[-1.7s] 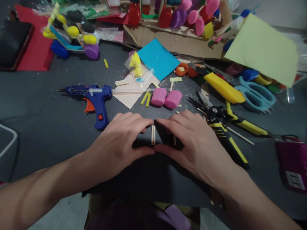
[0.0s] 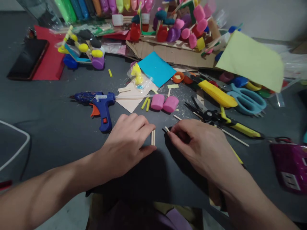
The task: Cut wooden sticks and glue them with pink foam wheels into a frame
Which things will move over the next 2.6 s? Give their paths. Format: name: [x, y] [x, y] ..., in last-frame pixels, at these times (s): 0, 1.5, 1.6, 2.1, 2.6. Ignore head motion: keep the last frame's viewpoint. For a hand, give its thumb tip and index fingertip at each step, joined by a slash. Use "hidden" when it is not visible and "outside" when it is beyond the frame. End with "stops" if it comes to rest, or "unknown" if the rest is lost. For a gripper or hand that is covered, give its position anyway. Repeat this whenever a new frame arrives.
blue hot glue gun: [100, 103] [99, 101] [106, 97] [195, 37] [292, 44]
glued pair of wooden sticks: [153, 137] [95, 74] [92, 75] hidden [123, 96]
short single wooden stick: [167, 130] [170, 136] stops
left hand: [153, 142]/[153, 131] [110, 95]/[83, 46] [110, 98]/[72, 39] unknown
right hand: [171, 131]/[175, 138] [102, 115]/[109, 113] unknown

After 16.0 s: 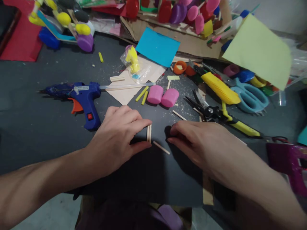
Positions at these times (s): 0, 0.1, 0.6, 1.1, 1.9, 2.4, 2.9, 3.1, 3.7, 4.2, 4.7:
short single wooden stick: [162, 148] [162, 148] [150, 158] [157, 155] [152, 134] [152, 134] [152, 133] [152, 134] [152, 134] [152, 131] [153, 131]
left hand: [149, 140]/[150, 126] [150, 140]/[150, 126] [148, 140]/[150, 126] [147, 139]/[149, 126] [151, 141]/[151, 126] [149, 140]/[149, 128] [150, 139]/[149, 127] [150, 139]/[149, 128] [149, 142]/[149, 128] [146, 140]/[150, 123] [147, 142]/[151, 118]
right hand: [172, 136]/[174, 141] [170, 139]/[169, 141] [161, 163]/[151, 163] [161, 161]/[153, 150] [152, 140]/[153, 130] [153, 139]/[154, 129] [152, 139]/[152, 129] [151, 138]/[152, 130] [161, 136]/[157, 133] [157, 145]/[158, 151] [173, 133]/[168, 128]

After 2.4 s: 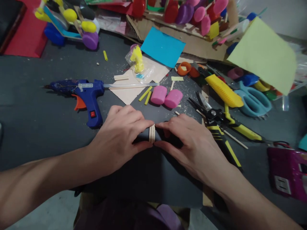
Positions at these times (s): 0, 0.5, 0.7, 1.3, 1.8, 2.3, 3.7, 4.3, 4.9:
glued pair of wooden sticks: [151, 134] [151, 134] [151, 134] [151, 135] [152, 131] [153, 131] [158, 128] [156, 131] [156, 131]
short single wooden stick: [154, 134] [154, 134] [154, 134] [154, 135] [155, 131] [156, 132] [161, 128] [158, 129] [158, 129]
left hand: [151, 140]/[151, 128] [152, 139]/[151, 128] [153, 140]/[152, 128] [151, 142]/[152, 128] [148, 141]/[152, 124] [149, 142]/[154, 119] [157, 136]/[160, 102] [138, 120]/[153, 123] [155, 127]/[158, 119]
right hand: [155, 139]/[156, 130] [154, 139]/[154, 129] [154, 139]/[154, 130] [163, 136]/[160, 133] [160, 145]/[159, 151] [176, 135]/[171, 130] [160, 137]/[157, 115] [200, 109]/[197, 116] [167, 131]/[175, 128]

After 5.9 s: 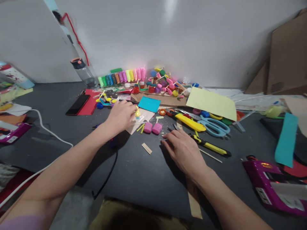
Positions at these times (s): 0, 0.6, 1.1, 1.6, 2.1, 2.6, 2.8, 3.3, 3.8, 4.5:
pink foam wheel: [148, 128] [148, 128] [148, 128] [148, 128] [148, 128] [148, 128] [149, 128] [137, 134] [136, 137] [135, 137]
pink foam wheel: [157, 128] [157, 128] [157, 128] [157, 128] [157, 128] [157, 128] [157, 128] [155, 130] [155, 129] [155, 142]
left hand: [134, 114]/[135, 115] [132, 120]/[129, 117] [138, 132]/[138, 132] [140, 137]/[141, 139] [153, 155]/[151, 156] [143, 135]/[146, 125] [147, 131]/[149, 124] [138, 138]/[139, 131] [135, 139]/[137, 132] [135, 140]/[136, 133]
right hand: [163, 139]/[165, 141] [163, 139]/[165, 140] [163, 140]/[164, 140] [176, 131]/[176, 134] [169, 135]/[169, 140] [159, 136]/[160, 126] [157, 137]/[158, 122] [153, 136]/[153, 128] [153, 139]/[154, 131] [159, 146]/[151, 137]

